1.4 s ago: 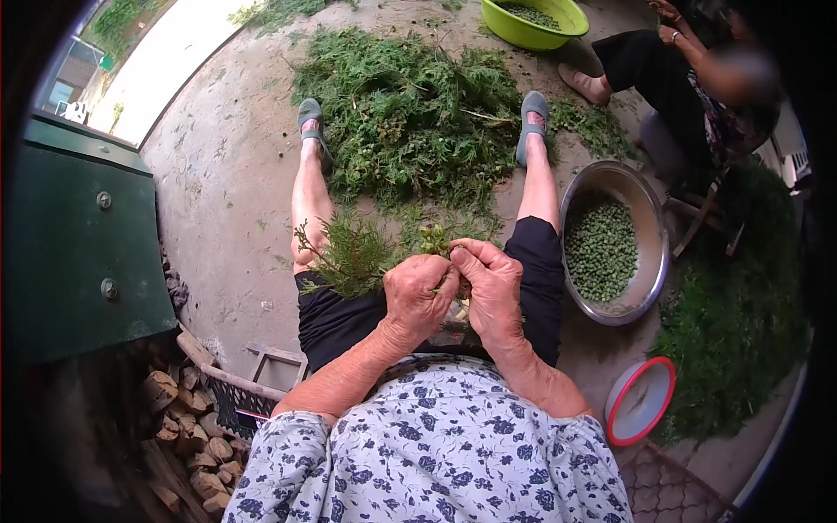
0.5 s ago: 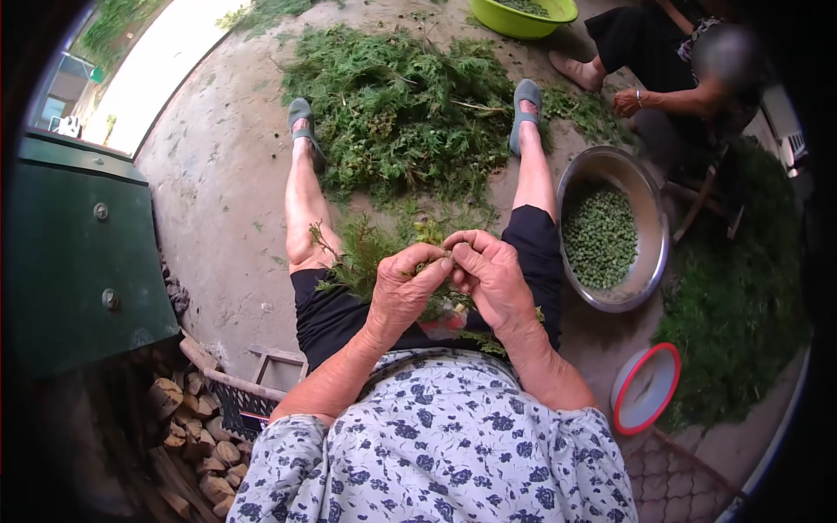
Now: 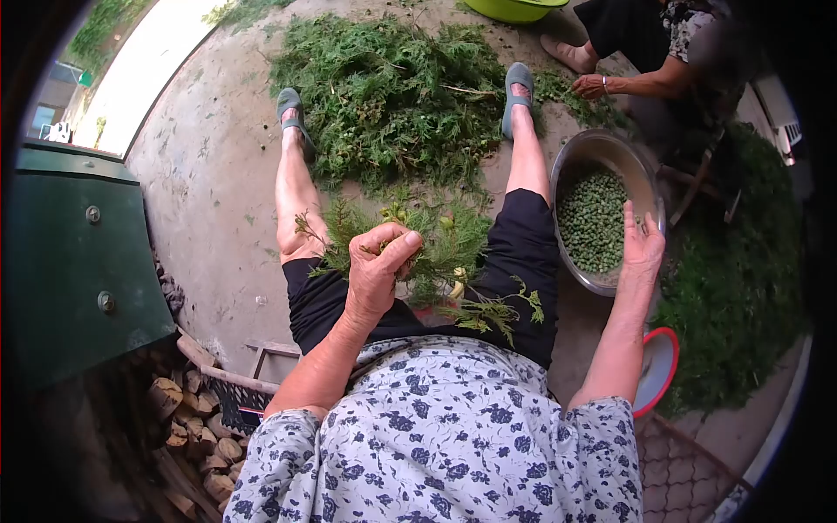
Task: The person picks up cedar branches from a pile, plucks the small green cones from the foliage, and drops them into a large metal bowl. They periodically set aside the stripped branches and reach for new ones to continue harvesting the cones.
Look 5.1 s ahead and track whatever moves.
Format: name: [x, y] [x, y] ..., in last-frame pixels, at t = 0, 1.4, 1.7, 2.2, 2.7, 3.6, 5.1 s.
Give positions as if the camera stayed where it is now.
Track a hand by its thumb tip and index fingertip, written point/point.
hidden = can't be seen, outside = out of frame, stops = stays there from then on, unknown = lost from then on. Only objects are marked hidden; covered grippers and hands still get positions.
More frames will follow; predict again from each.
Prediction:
forked green cedar branch: [425, 255] [416, 261] [423, 268] [421, 262] [436, 272] [422, 256] [433, 261]
left hand: [412, 234]/[415, 250] [453, 253]/[447, 250] [452, 257]/[448, 255] [452, 258]/[445, 252] [460, 269]/[455, 263] [471, 300]/[460, 295] [429, 241]/[431, 234]
right hand: [645, 210]/[642, 203] [462, 249]/[460, 225] [466, 246]/[458, 232] [473, 245]/[469, 226] [521, 214]/[511, 218] [439, 246]/[442, 258] [456, 232]/[454, 215]

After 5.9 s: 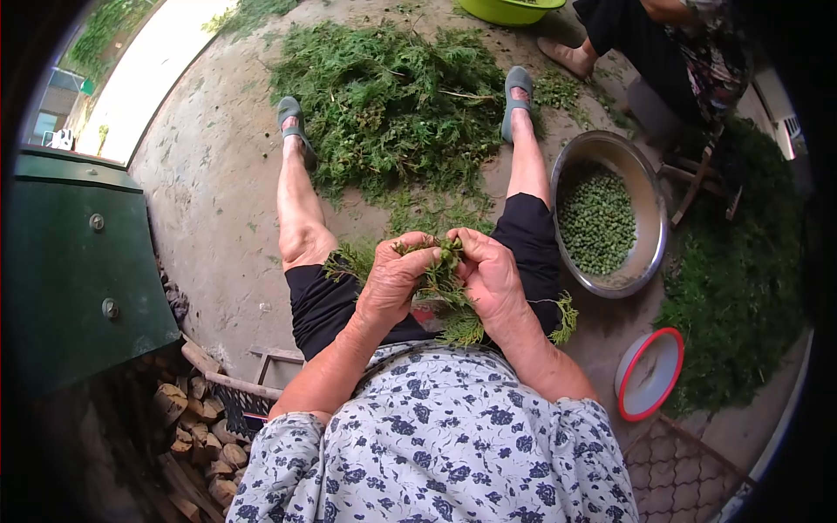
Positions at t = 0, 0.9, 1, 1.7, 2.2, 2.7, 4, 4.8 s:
left hand: [436, 250]/[442, 248] [443, 255]/[441, 253] [444, 257]/[444, 255] [431, 242]/[433, 241] [444, 254]/[444, 251] [427, 234]/[428, 236] [440, 260]/[438, 260] [440, 241]/[439, 228]
right hand: [466, 226]/[452, 236] [453, 250]/[453, 238] [447, 247]/[450, 239] [459, 234]/[453, 230] [460, 229]/[454, 245] [445, 247]/[448, 237] [457, 239]/[450, 252] [450, 240]/[445, 243]

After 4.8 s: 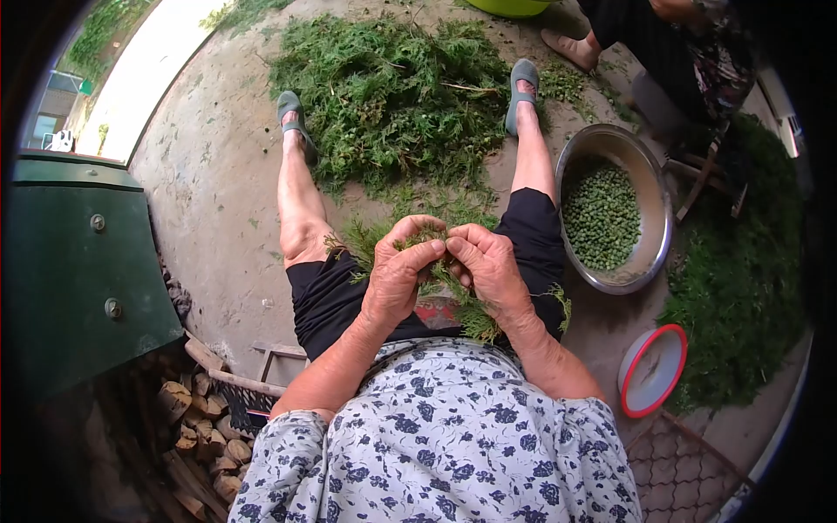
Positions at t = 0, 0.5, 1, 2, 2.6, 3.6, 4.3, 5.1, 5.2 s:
forked green cedar branch: [439, 275] [443, 270] [443, 270] [448, 215] [463, 202] [452, 219] [468, 204] [415, 214] [418, 214]
left hand: [442, 241]/[441, 227] [397, 230]/[394, 215] [420, 222]/[419, 210] [361, 202]/[374, 190] [392, 239]/[397, 224] [354, 202]/[382, 191] [444, 286]/[444, 261] [402, 274]/[398, 283] [409, 271]/[404, 276]
right hand: [452, 239]/[447, 242] [600, 205]/[598, 193] [540, 239]/[535, 204] [456, 240]/[442, 243] [475, 210]/[461, 207] [475, 244]/[452, 232] [468, 214]/[451, 210] [431, 220]/[427, 210] [435, 223]/[433, 211]

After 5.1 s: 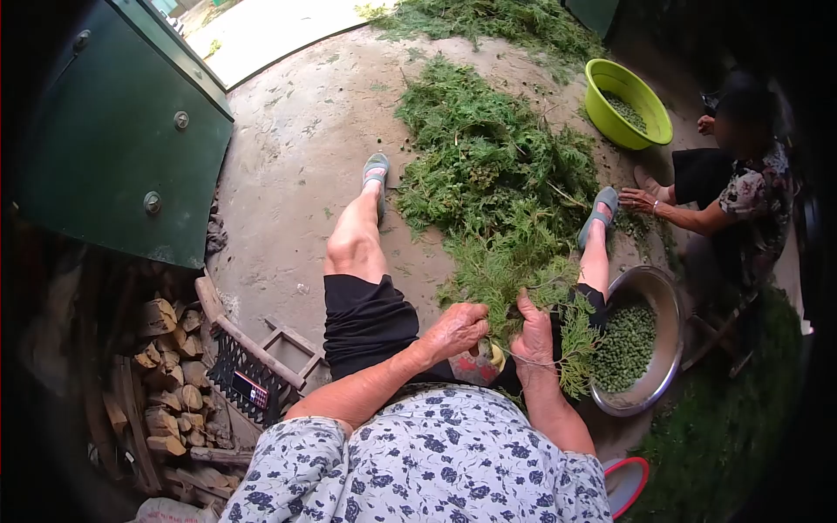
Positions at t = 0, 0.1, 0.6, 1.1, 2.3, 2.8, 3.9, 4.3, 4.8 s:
forked green cedar branch: [513, 281] [513, 282] [492, 256] [493, 95] hidden hidden hidden hidden hidden
cedar sprig with green cones: hidden hidden hidden hidden [520, 135] [495, 113] [518, 167] [465, 249] [513, 309]
left hand: [486, 323]/[477, 328] [490, 323]/[481, 325] [475, 290]/[472, 300] [476, 117]/[446, 92] [436, 134]/[438, 136] [467, 137]/[472, 142] [475, 201]/[480, 198] [473, 240]/[475, 226] [500, 280]/[503, 276]
right hand: [520, 291]/[517, 283] [522, 295]/[520, 286] [532, 308]/[529, 302] [550, 314]/[549, 308] [521, 262]/[517, 263] [522, 154]/[527, 148] [521, 285]/[517, 277] [487, 334]/[486, 323] [528, 303]/[528, 292]

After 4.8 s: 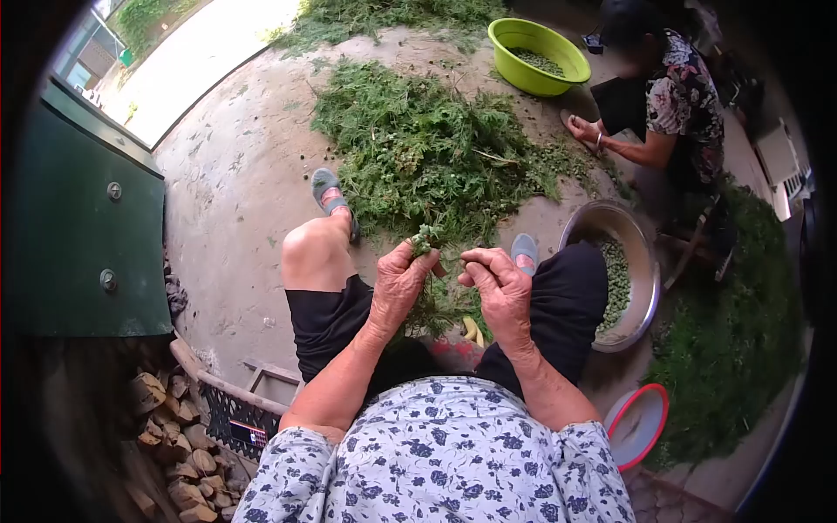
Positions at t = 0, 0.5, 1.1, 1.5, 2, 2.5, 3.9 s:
cedar sprig with green cones: [426, 272] [502, 271] [483, 260] [480, 249] [485, 251] [485, 254] [470, 273]
left hand: [436, 253]/[440, 248] [467, 274]/[465, 267] [459, 264]/[448, 275] [457, 263]/[452, 268] [463, 273]/[449, 284] [463, 274]/[464, 276] [428, 244]/[440, 255]
right hand: [470, 267]/[467, 256] [479, 270]/[481, 258] [471, 271]/[472, 263] [481, 265]/[480, 256] [475, 264]/[466, 265] [483, 264]/[472, 270] [492, 257]/[485, 259]

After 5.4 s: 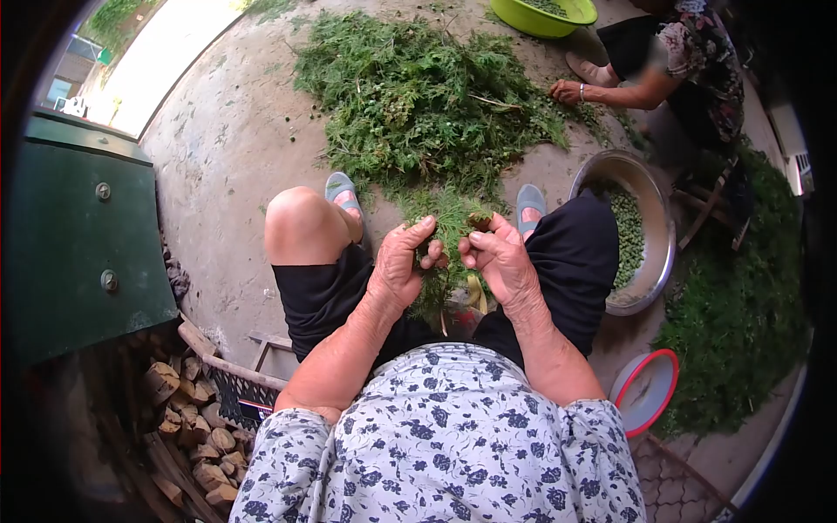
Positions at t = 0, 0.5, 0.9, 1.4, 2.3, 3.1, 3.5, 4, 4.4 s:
cedar sprig with green cones: [439, 259] [428, 267] [433, 270] [439, 272] [436, 268] [434, 267] [434, 276] [435, 271] [427, 281]
left hand: [428, 216]/[432, 227] [414, 210]/[416, 228] [419, 211]/[438, 217] [431, 215]/[450, 220] [448, 230]/[440, 243] [451, 236]/[450, 232] [457, 252]/[447, 216] [452, 244]/[444, 206] [450, 242]/[434, 200]
right hand: [477, 221]/[473, 221] [469, 230]/[461, 228] [468, 234]/[464, 227] [455, 239]/[452, 241] [455, 242]/[457, 236] [468, 234]/[463, 230] [455, 247]/[452, 231] [463, 239]/[462, 232] [501, 214]/[497, 207]

